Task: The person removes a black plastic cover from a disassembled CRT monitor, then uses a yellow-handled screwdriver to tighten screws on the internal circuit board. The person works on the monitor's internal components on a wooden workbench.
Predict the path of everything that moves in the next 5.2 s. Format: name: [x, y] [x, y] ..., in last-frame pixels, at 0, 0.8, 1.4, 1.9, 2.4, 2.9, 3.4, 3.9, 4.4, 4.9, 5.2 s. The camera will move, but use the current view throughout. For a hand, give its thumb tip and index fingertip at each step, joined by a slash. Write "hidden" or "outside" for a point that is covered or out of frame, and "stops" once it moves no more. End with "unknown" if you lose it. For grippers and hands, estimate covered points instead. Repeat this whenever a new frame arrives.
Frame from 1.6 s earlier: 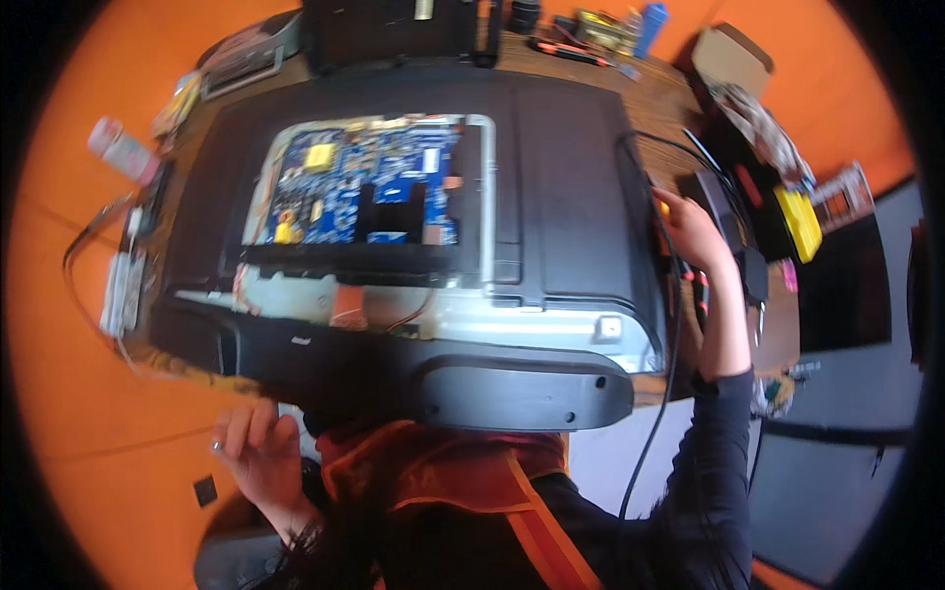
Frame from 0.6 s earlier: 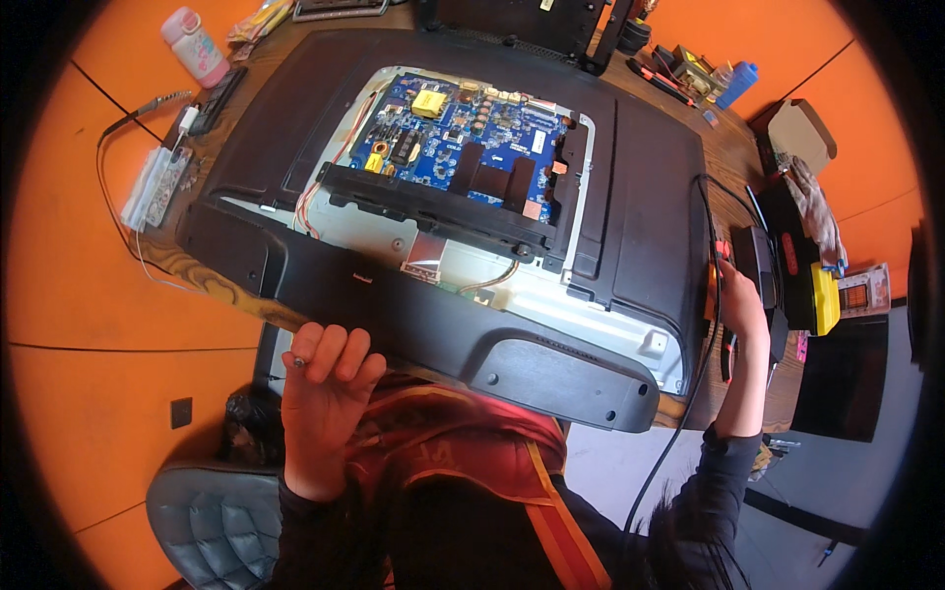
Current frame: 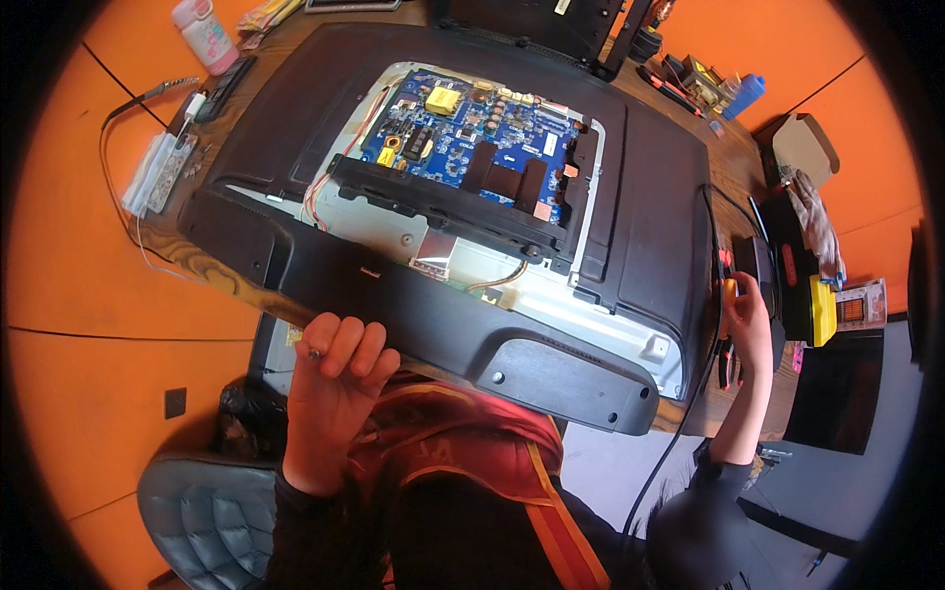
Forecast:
yellow-handled screwdriver: [729, 288] [787, 292] [745, 272] [708, 309] [666, 291] [693, 171] [705, 128] [682, 100] [631, 91] [622, 96] [621, 100]
small silver screw: [314, 353] [324, 350] [504, 257] [524, 269] [513, 270] [562, 194] [624, 138] [597, 126] [577, 119] [570, 123] [570, 121]
left hand: [290, 339]/[309, 360] [305, 326]/[320, 356] [473, 226]/[493, 267] [503, 235]/[515, 279] [497, 237]/[514, 266] [496, 237]/[529, 243] [504, 240]/[529, 192] [548, 270]/[583, 196] [546, 281]/[584, 197] unknown
right hand: [725, 304]/[729, 278] [821, 298]/[821, 271] [779, 297]/[891, 268] [736, 356]/[887, 342] [675, 333]/[861, 285] [736, 179]/[778, 145] [731, 126]/[743, 116] [703, 90]/[749, 67] [644, 88]/[693, 29] [635, 97]/[684, 37] [634, 102]/[690, 40]

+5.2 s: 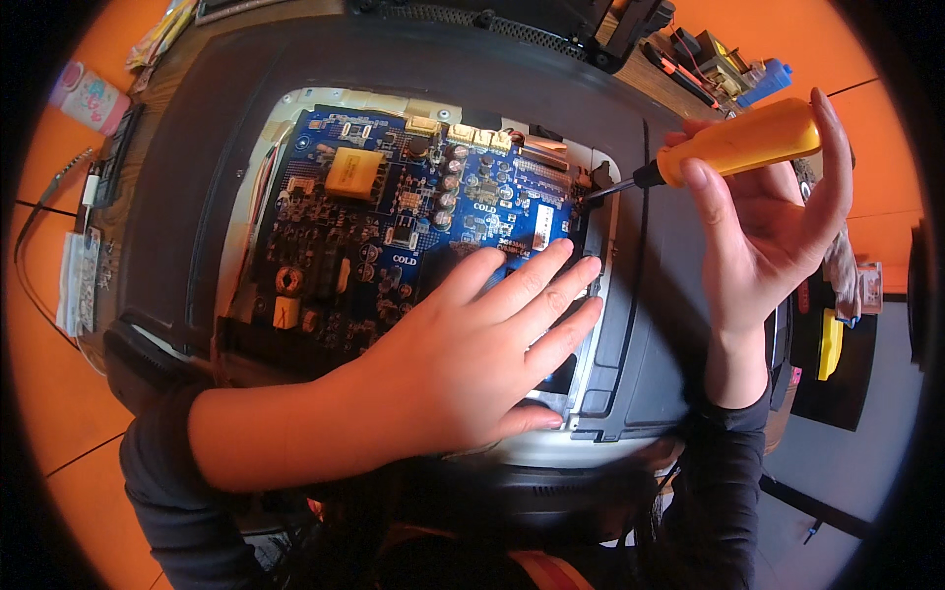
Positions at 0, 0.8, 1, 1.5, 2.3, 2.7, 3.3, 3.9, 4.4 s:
yellow-handled screwdriver: [673, 167] [666, 172] [664, 170] [677, 164] [668, 142] [657, 140] [669, 153] [674, 146] [664, 155]
left hand: [539, 423]/[593, 308] [546, 431]/[591, 311] [546, 430]/[592, 310] [544, 423]/[593, 307] [554, 404]/[590, 297] [552, 424]/[589, 300] [546, 440]/[590, 310] [546, 437]/[589, 309] [550, 421]/[586, 300]
right hand: [694, 174]/[814, 93] [679, 179]/[830, 96] [664, 185]/[823, 106] [728, 159]/[799, 86] [711, 114]/[702, 9] [671, 147]/[749, 31] [679, 158]/[788, 58] [679, 126]/[779, 57] [726, 162]/[711, 115]

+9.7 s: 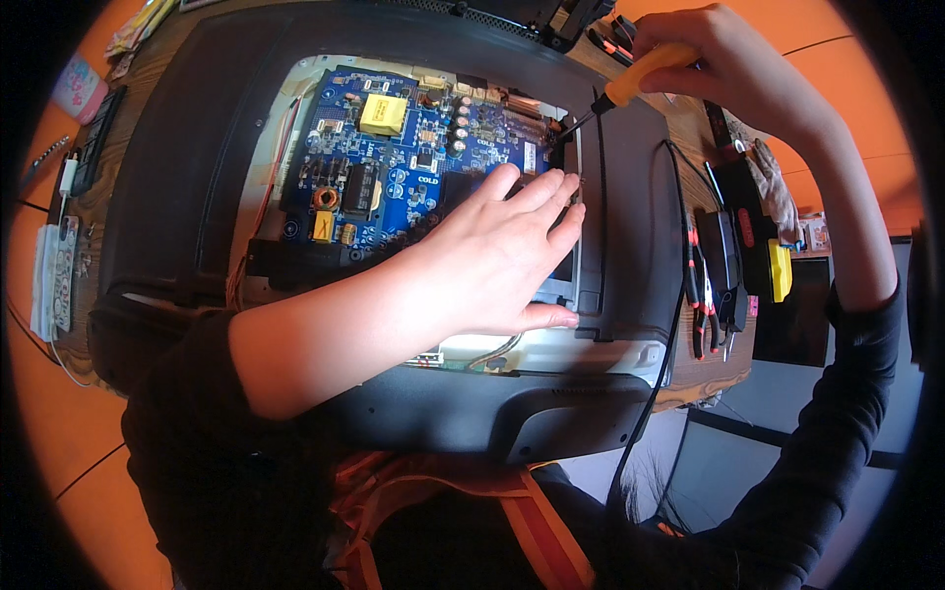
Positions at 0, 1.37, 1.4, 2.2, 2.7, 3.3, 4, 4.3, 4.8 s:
yellow-handled screwdriver: [620, 91] [632, 103] [634, 106] [618, 92] [617, 102] [614, 107] [660, 84] [679, 149] [659, 170]
right hand: [660, 96]/[654, 67] [649, 96]/[660, 90] [645, 94]/[655, 86] [629, 105]/[637, 89] [619, 101]/[649, 105] [643, 114]/[644, 88] [669, 97]/[674, 86] [691, 158]/[657, 167] [656, 191]/[625, 187]

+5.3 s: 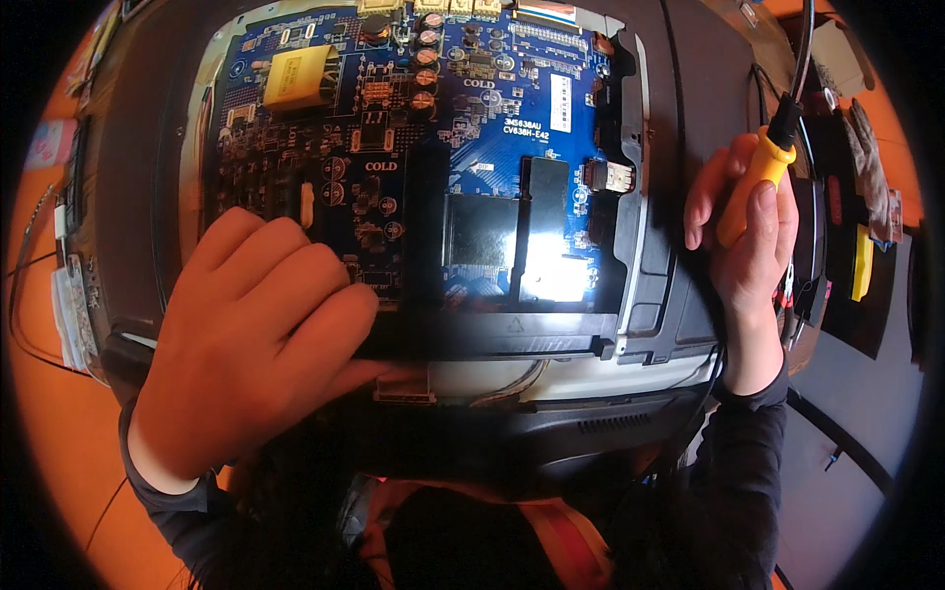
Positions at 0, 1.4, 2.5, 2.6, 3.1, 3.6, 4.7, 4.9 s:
yellow-handled screwdriver: [777, 145] [716, 222] [652, 244] [663, 242] [767, 196] [762, 143] [758, 125] [759, 132]
left hand: [376, 370]/[352, 302] [358, 364]/[340, 302] [369, 348]/[352, 296] [373, 350]/[350, 303] [448, 296]/[425, 292] [514, 123]/[545, 153] [574, 279]/[579, 137] [114, 206]/[115, 172]
right hand: [772, 185]/[722, 159] [634, 328]/[666, 227] [605, 333]/[629, 247] [616, 330]/[638, 246] [718, 219]/[729, 155] [685, 138]/[683, 111] [751, 124]/[725, 131] [750, 136]/[722, 142]

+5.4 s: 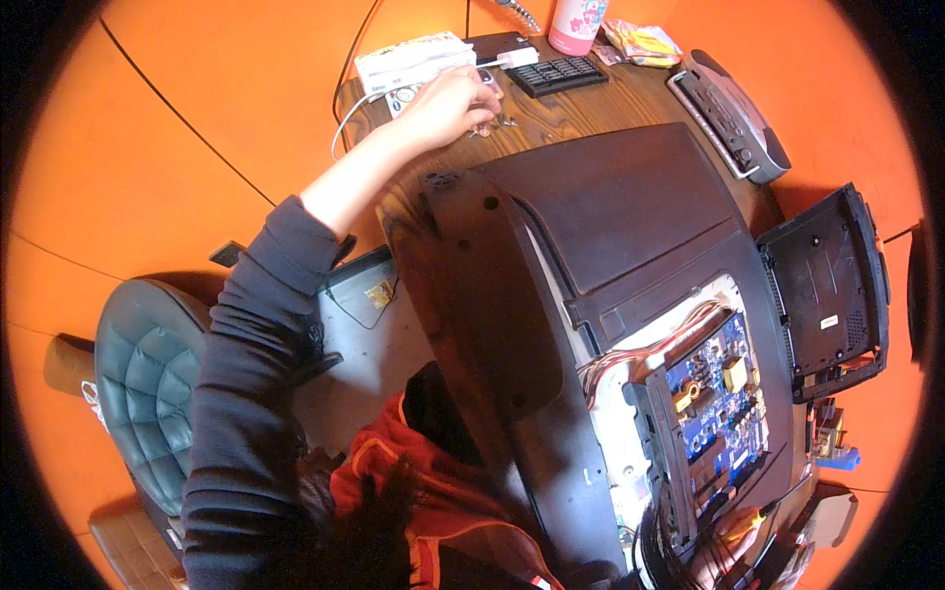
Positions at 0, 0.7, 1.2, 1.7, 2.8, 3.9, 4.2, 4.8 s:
yellow-handled screwdriver: [754, 519] [753, 521] [744, 508] [817, 469] [810, 380] [828, 372] [821, 374] [799, 338]
small silver screw: hidden hidden [695, 226] [759, 347] [757, 296] [784, 299] [770, 314] [741, 327]
left hand: [486, 117]/[490, 112] [500, 107]/[491, 103] [691, 233]/[699, 217] [756, 345]/[758, 336] [774, 282]/[757, 302] [736, 377]/[740, 348] [700, 441]/[730, 375] [701, 464]/[717, 382]
right hand: [754, 533]/[755, 507] [751, 532]/[741, 508] [748, 522]/[736, 497] [786, 503]/[800, 483] [833, 421]/[845, 407] [849, 416]/[859, 398] [848, 405]/[860, 390] [837, 347]/[863, 321]

